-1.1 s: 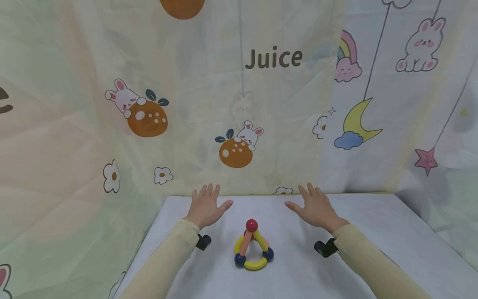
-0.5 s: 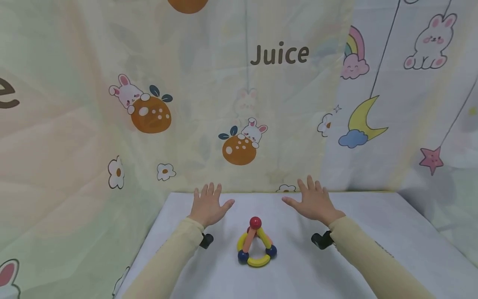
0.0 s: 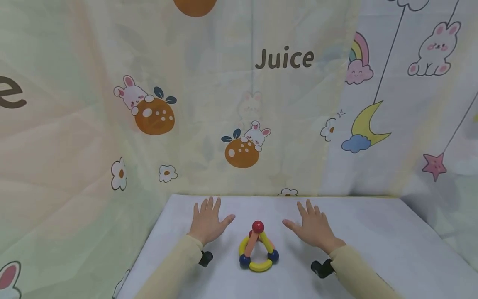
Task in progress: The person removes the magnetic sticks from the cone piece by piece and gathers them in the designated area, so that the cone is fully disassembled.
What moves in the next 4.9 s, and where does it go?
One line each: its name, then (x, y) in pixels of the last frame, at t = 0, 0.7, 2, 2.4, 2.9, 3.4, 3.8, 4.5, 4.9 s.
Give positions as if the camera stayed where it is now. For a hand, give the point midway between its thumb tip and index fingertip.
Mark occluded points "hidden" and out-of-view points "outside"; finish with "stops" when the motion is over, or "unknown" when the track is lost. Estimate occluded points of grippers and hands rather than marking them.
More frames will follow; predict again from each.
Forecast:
red magnetic ball: (258, 227) (258, 227) (244, 242) (251, 246) (250, 244) (270, 232) (275, 224) stops
straight pink stick: (251, 244) (251, 244) (238, 254) stops
straight yellow stick: (267, 243) (267, 243) (252, 261) (252, 261) (252, 261) (253, 261) (252, 262) stops
blue magnetic ball: (273, 257) (273, 257) (258, 279) (262, 284) stops
red magnetic ball: (251, 234) (251, 234) hidden hidden hidden (257, 251) stops
curved yellow stick: (261, 267) (261, 267) (248, 284) stops
left hand: (228, 209) (242, 242) (251, 246) (257, 252) (259, 253) (256, 251) (254, 249) stops
right hand: (293, 214) (267, 253) (255, 256) (249, 247) (248, 245) (270, 232) (277, 225) (275, 222) (279, 225)

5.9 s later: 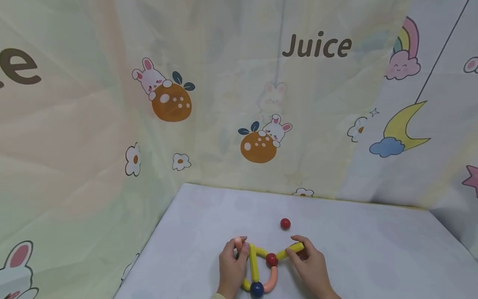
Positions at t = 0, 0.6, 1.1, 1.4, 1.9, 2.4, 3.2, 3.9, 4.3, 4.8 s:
straight yellow stick: (291, 251) (291, 266) (287, 266) (279, 262) (279, 264) (305, 245) (319, 228) stops
straight pink stick: (239, 244) (232, 246) (223, 239) (234, 222) (232, 222) (232, 222) (232, 222) (235, 221) (245, 223) (266, 247)
straight yellow stick: (254, 263) (248, 261) (244, 250) (239, 246) (237, 246) (237, 246) (237, 246) (234, 245) (229, 243) (236, 250)
blue magnetic ball: (257, 289) (248, 287) (235, 273) (227, 265) (224, 265) (224, 265) (224, 265) (217, 261) (211, 248) (221, 241)
blue magnetic ball: hidden (242, 252) (235, 251) (238, 237) (235, 237) (235, 237) (235, 237) (234, 236) (237, 236) (247, 251)
red magnetic ball: (272, 260) (269, 262) (268, 258) (264, 259) (258, 261) (255, 258) (255, 260) (248, 260) hidden hidden
curved pink stick: (272, 279) (265, 281) hidden hidden hidden hidden hidden hidden (214, 263) (215, 253)
curved yellow stick: (261, 252) (259, 250) (253, 249) (252, 244) (252, 245) (249, 243) (249, 243) (247, 246) (246, 254) (245, 266)
curved yellow stick: (246, 285) (240, 281) (232, 268) (227, 247) (224, 247) (224, 247) (224, 247) (221, 244) (223, 237) (236, 240)
left hand: (248, 242) (239, 236) (275, 271) (265, 264) (264, 261) (261, 260) (262, 261) (257, 260) (248, 261) (239, 272)
right hand: (291, 245) (292, 265) (287, 266) (288, 265) (289, 267) (316, 247) (330, 231) (336, 234) (297, 263) (288, 268)

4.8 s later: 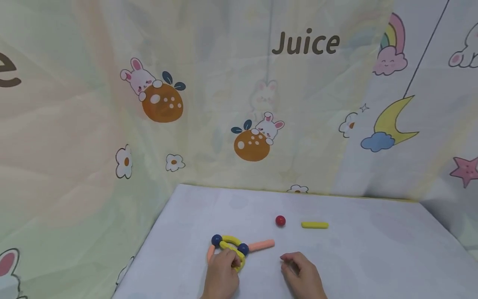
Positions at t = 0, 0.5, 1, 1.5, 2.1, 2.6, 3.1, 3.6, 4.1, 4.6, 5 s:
straight pink stick: (261, 245) (272, 264) (267, 269) (266, 268) (298, 248) (316, 238) stops
straight yellow stick: (232, 249) (240, 255) (236, 246) (235, 245) (230, 243) (230, 243) (230, 243) (234, 242) (235, 243) (232, 253) (248, 258)
blue magnetic ball: (217, 241) (232, 239) (232, 234) (233, 237) (229, 234) (228, 235) (228, 235) (234, 234) (240, 235) (238, 239) (242, 244)
blue magnetic ball: (243, 249) (252, 260) (247, 259) (246, 263) (240, 262) (240, 261) (240, 261) (240, 264) (235, 263) (230, 266) (232, 268)
red magnetic ball: hidden hidden (212, 259) (212, 260) (208, 258) (208, 258) (208, 258) (211, 250) (214, 245) (210, 248) (214, 248)
curved pink stick: (211, 252) (222, 246) (219, 242) (219, 244) (215, 242) (215, 242) (215, 242) (221, 238) (226, 235) (223, 239) (228, 241)
curved yellow stick: (241, 265) (242, 275) hidden hidden hidden hidden hidden hidden hidden hidden (212, 261)
curved yellow stick: (232, 239) (246, 245) (244, 243) (245, 245) (240, 244) (240, 244) (240, 244) (243, 246) (246, 251) (243, 255) (243, 261)
left hand: (235, 271) (236, 272) (248, 262) (253, 265) (248, 263) (248, 263) (248, 263) (247, 265) (243, 257) (238, 253) (250, 260)
right hand: (283, 265) (281, 268) (274, 275) (275, 273) (308, 249) (327, 239) (328, 237) (330, 240) (285, 262) (285, 264) (278, 268)

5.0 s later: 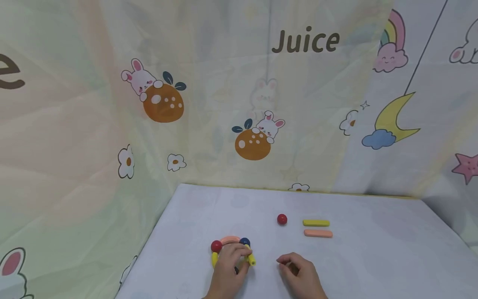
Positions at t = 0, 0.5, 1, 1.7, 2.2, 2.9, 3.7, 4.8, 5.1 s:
straight yellow stick: (250, 257) (258, 259) (267, 250) (273, 260) (268, 262) (286, 255) (320, 246) stops
blue magnetic ball: (244, 243) (246, 243) (249, 244) (252, 255) (247, 261) (243, 259) (243, 259) (249, 264) (256, 268)
blue magnetic ball: (234, 267) (237, 269) (241, 272) (225, 268) (213, 265) (210, 261) (210, 261) (214, 260) hidden
red magnetic ball: (216, 247) (217, 246) (220, 247) (232, 236) (229, 239) (227, 236) (227, 236) (236, 237) (248, 238)
curved pink stick: (230, 239) (231, 239) (235, 240) (246, 241) (242, 244) (241, 242) (241, 242) (248, 246) (258, 249)
curved yellow stick: (214, 259) (216, 261) (219, 253) (224, 242) (216, 249) (214, 245) (215, 245) (223, 243) (234, 242)
curved yellow stick: (245, 259) (245, 267) (251, 262) (243, 268) (241, 270) hidden hidden (241, 269) (244, 272)
left hand: (252, 259) (258, 261) (256, 268) (238, 262) (251, 263) (248, 261) (248, 262) (253, 266) (258, 268)
right hand: (279, 266) (262, 265) (280, 254) (281, 262) (276, 265) (294, 257) (331, 248) (330, 243) (287, 259)

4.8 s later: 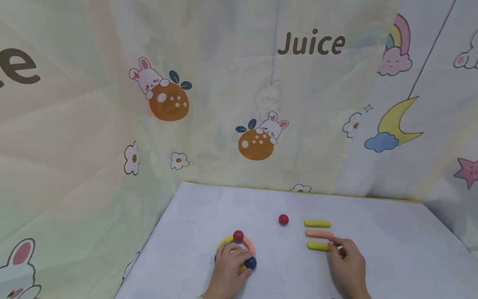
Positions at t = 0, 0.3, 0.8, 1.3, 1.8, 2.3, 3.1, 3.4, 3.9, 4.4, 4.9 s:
blue magnetic ball: (251, 262) (257, 267) (268, 271) (282, 266) (296, 258) (273, 270) (272, 266) (274, 246) (269, 227) stops
blue magnetic ball: (217, 258) hidden hidden hidden (238, 249) (214, 259) (200, 272) stops
red magnetic ball: (238, 236) (250, 237) (261, 239) (260, 242) (266, 246) (246, 256) hidden hidden hidden hidden hidden
curved pink stick: (250, 245) (260, 249) (270, 249) (272, 247) (282, 246) (259, 257) (251, 262) stops
curved yellow stick: (226, 242) (237, 241) (248, 242) (247, 241) (252, 243) (236, 250) (209, 263) stops
curved yellow stick: (243, 267) (246, 271) (254, 273) (241, 274) (230, 256) (203, 277) (190, 290) stops
left hand: (255, 265) (260, 267) (261, 278) (253, 276) (233, 251) (251, 256) (251, 260) stops
right hand: (331, 244) (289, 259) (264, 274) (275, 268) (290, 255) (267, 272) (268, 268) (274, 248) (271, 229) stops

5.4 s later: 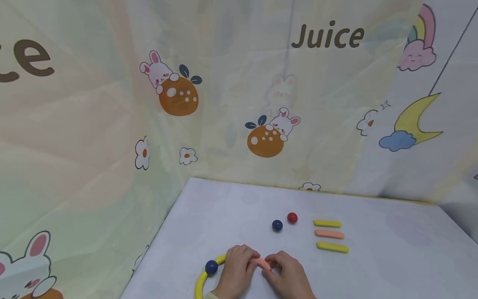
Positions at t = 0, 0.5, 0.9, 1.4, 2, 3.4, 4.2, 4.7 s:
blue magnetic ball: (211, 267) (222, 260) (219, 259) (219, 259) (226, 259) (250, 262) stops
red magnetic ball: hidden (257, 258) (253, 254) (254, 255) (261, 261) (280, 275) (284, 237) (282, 236)
curved pink stick: (261, 262) (273, 255) (284, 256) (308, 256) (308, 255) (310, 257) hidden hidden
curved yellow stick: (221, 258) hidden hidden hidden hidden (263, 263) stops
curved yellow stick: (199, 284) (213, 277) (212, 276) (211, 276) (216, 277) hidden hidden hidden
right hand: (265, 267) (281, 262) (294, 261) (317, 259) (310, 259) (276, 276) (285, 239) (284, 237)

